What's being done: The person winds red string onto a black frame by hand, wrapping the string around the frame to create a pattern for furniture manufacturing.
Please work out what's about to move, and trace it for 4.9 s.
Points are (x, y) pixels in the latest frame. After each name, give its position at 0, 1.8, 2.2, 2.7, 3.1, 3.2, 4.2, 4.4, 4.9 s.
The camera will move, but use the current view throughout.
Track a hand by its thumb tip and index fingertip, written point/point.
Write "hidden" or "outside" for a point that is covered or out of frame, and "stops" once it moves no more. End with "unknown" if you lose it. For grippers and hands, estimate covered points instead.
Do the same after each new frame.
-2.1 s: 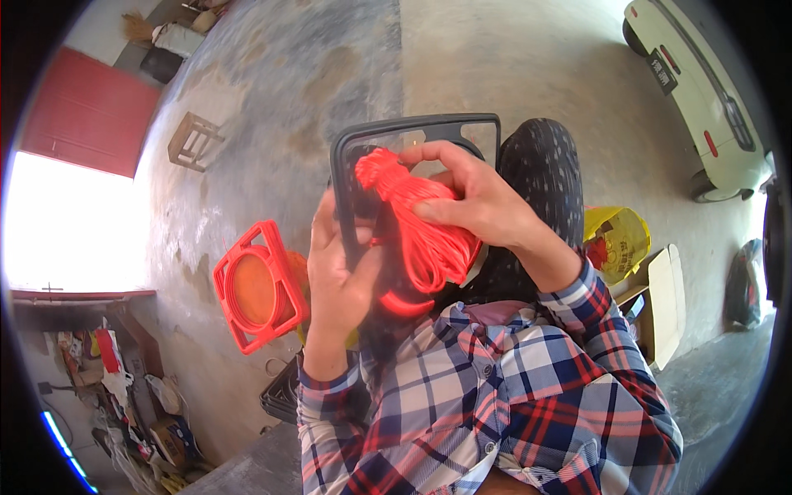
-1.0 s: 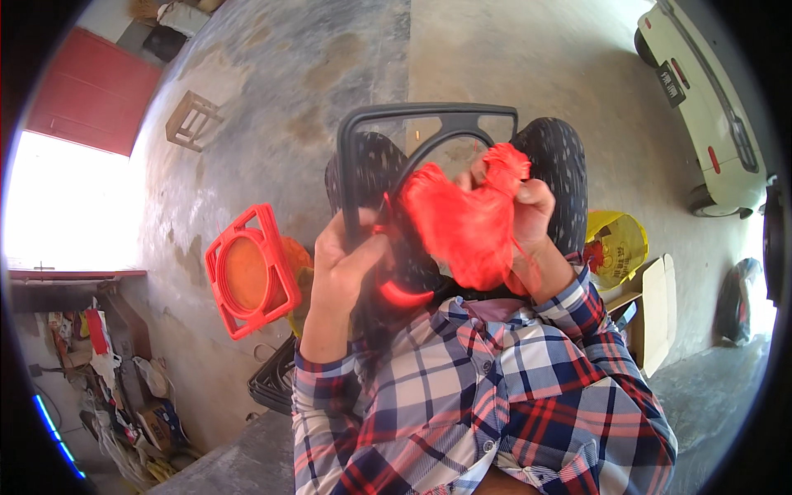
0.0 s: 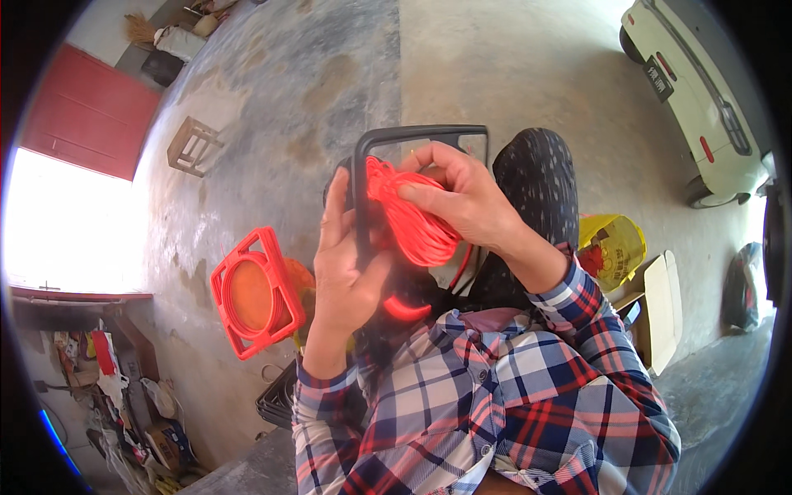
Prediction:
black plastic frame with ring: (418, 228) (400, 233) (417, 232) (430, 231) (408, 231) (401, 233) (425, 233) stops
bundle of red string: (412, 213) (492, 176) (394, 220) (395, 184) (603, 236) (619, 241) (405, 229) (407, 228) (397, 191)
left hand: (390, 252)/(390, 224) (349, 249)/(351, 239) (382, 257)/(382, 215) (389, 279)/(389, 245) (365, 255)/(362, 241) (362, 252)/(357, 236) (400, 261)/(386, 209) (398, 278)/(388, 213) (391, 274)/(388, 252)
right hand: (408, 201)/(402, 177) (507, 149)/(492, 135) (402, 201)/(396, 194) (425, 172)/(406, 174) (634, 199)/(599, 219) (649, 200)/(613, 224) (451, 180)/(419, 183) (437, 184)/(410, 187) (442, 168)/(420, 168)

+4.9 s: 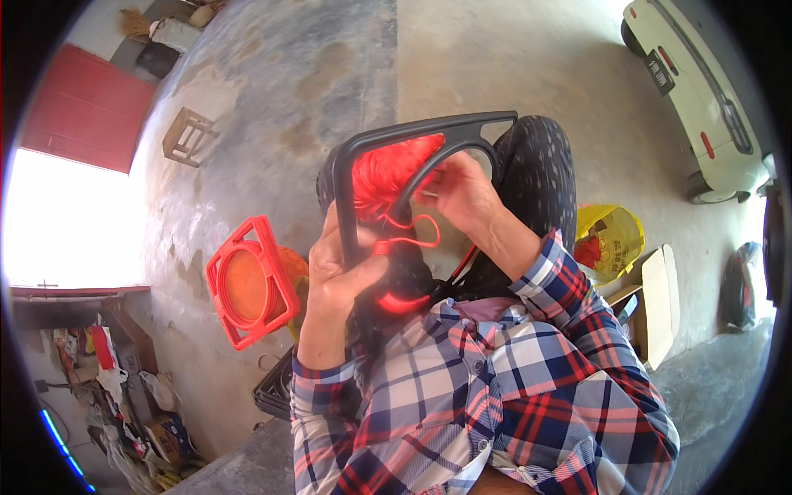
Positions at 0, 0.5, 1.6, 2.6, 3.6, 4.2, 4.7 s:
black plastic frame with ring: (423, 220) (389, 220) (428, 221) (404, 216) (425, 218) (403, 218) (410, 214)
bundle of red string: (394, 176) (570, 236) (406, 223) (498, 204) (392, 174) (456, 250) (396, 244)
left hand: (385, 261)/(383, 238) (347, 238)/(338, 215) (397, 266)/(389, 211) (353, 242)/(346, 218) (385, 265)/(387, 243) (357, 242)/(342, 218) (348, 237)/(349, 223)
right hand: (440, 153)/(417, 153) (605, 168)/(563, 194) (423, 179)/(408, 181) (507, 164)/(473, 175) (434, 159)/(413, 159) (431, 248)/(416, 221) (386, 266)/(388, 233)

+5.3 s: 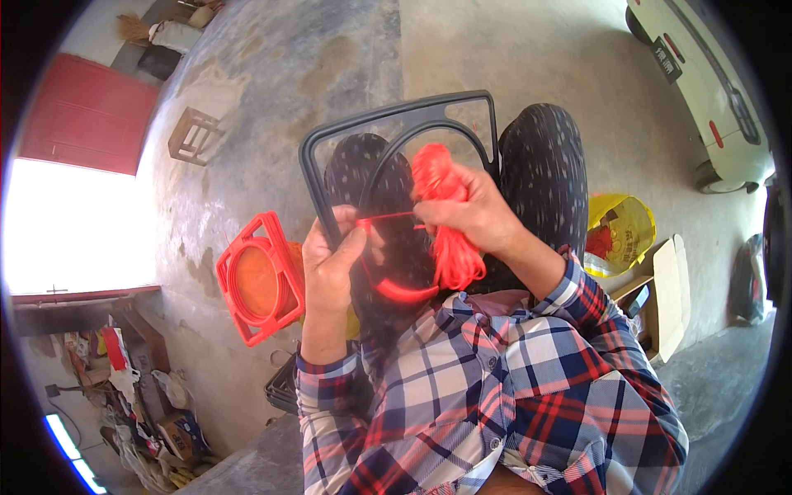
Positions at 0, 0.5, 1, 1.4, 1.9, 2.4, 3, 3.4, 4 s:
black plastic frame with ring: (411, 208) (397, 215) (418, 212) (439, 212) (422, 213) (425, 210) (438, 212) (435, 211) (419, 211)
bundle of red string: (445, 218) (433, 179) (386, 214) (411, 189) (501, 220) (427, 219) (419, 212) (423, 182) (489, 192)
left hand: (356, 225)/(356, 213) (345, 232)/(349, 223) (377, 240)/(369, 197) (392, 264)/(379, 232) (379, 238)/(369, 212) (384, 235)/(379, 218) (392, 266)/(391, 195) (400, 253)/(389, 231) (373, 238)/(367, 213)
right hand: (418, 209)/(414, 195) (455, 179)/(432, 136) (458, 157)/(445, 158) (422, 137)/(398, 149) (557, 227)/(497, 216) (452, 203)/(433, 174) (441, 168)/(430, 176) (459, 155)/(439, 150) (505, 138)/(465, 142)

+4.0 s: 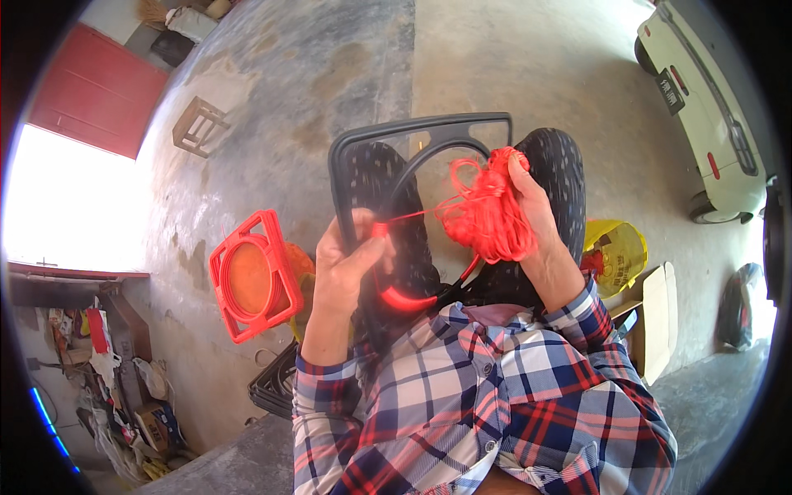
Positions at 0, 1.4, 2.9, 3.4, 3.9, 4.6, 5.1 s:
black plastic frame with ring: (426, 220) (441, 221) (448, 224) (423, 221) (407, 219) (444, 223) (433, 223)
bundle of red string: (493, 208) (439, 185) (427, 225) (515, 221) (593, 214) (417, 221) (480, 211)
left hand: (379, 242)/(375, 218) (405, 255)/(396, 234) (407, 281)/(414, 223) (377, 249)/(373, 229) (355, 240)/(350, 214) (413, 262)/(403, 205) (391, 249)/(386, 228)
right hand: (512, 158)/(474, 159) (478, 173)/(454, 170) (439, 178)/(415, 188) (536, 197)/(508, 191) (604, 178)/(577, 191) (458, 182)/(435, 183) (507, 188)/(483, 181)

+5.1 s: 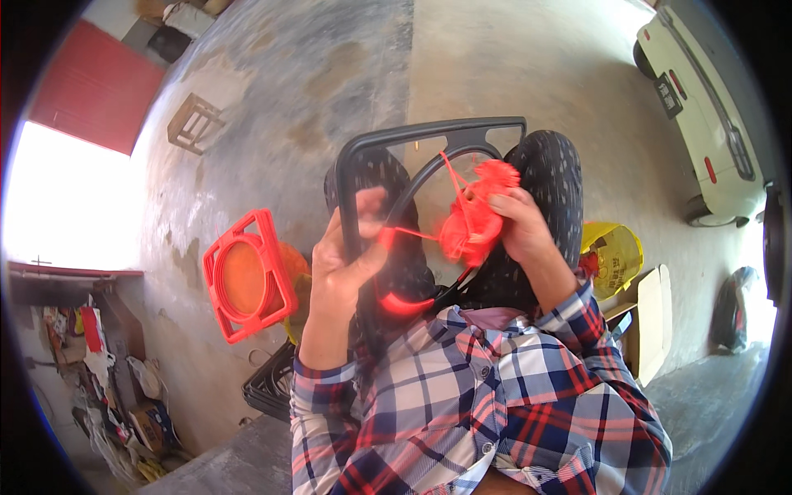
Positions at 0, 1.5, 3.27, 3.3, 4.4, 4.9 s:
black plastic frame with ring: (431, 225) (451, 227) (454, 229) (454, 229) (435, 222) (456, 227)
bundle of red string: (478, 213) (431, 225) (439, 225) (436, 219) (449, 231) (448, 232)
left hand: (389, 251)/(383, 229) (410, 276)/(414, 215) (416, 281)/(422, 219) (416, 280)/(423, 221) (396, 255)/(395, 221) (418, 278)/(428, 208)
right hand: (505, 191)/(481, 182) (451, 175)/(425, 180) (445, 170)/(410, 172) (449, 167)/(415, 169) (463, 227)/(447, 185) (466, 184)/(437, 181)

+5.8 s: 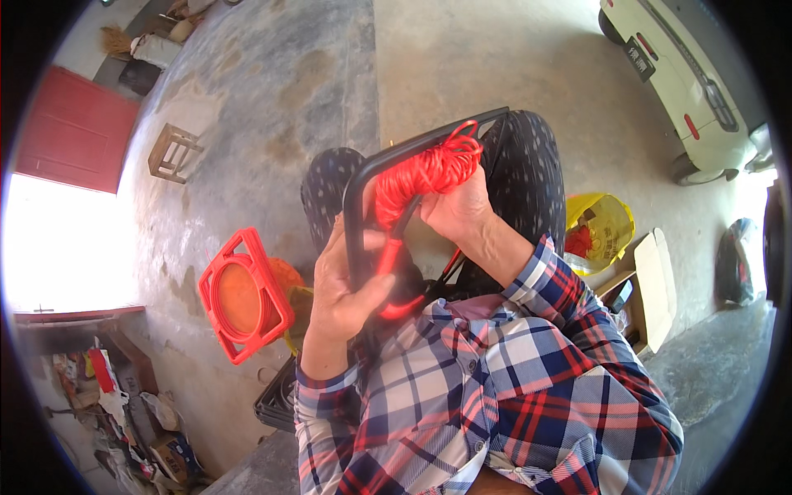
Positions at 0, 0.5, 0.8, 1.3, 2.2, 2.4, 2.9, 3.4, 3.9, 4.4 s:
black plastic frame with ring: (423, 223) (420, 221) (407, 219) (393, 217) (386, 219) (378, 221) (370, 220) (411, 220) (420, 223) (385, 212)
bundle of red string: (423, 173) (416, 173) (433, 201) (432, 199) (444, 239) (449, 230) (419, 214) (401, 261) (403, 216) (564, 195)
left hand: (393, 279)/(386, 242) (393, 274)/(387, 237) (374, 267)/(366, 233) (353, 257)/(346, 220) (308, 217)/(360, 223) (321, 224)/(351, 224) (300, 222)/(341, 216) (338, 227)/(366, 207) (318, 228)/(373, 213) (309, 230)/(350, 217)
right hand: (441, 152)/(412, 155) (442, 131)/(411, 132) (438, 162)/(413, 163) (452, 196)/(418, 178) (433, 192)/(416, 221) (448, 173)/(426, 197) (432, 205)/(405, 165) (423, 192)/(391, 199) (432, 168)/(409, 167) (575, 133)/(540, 146)

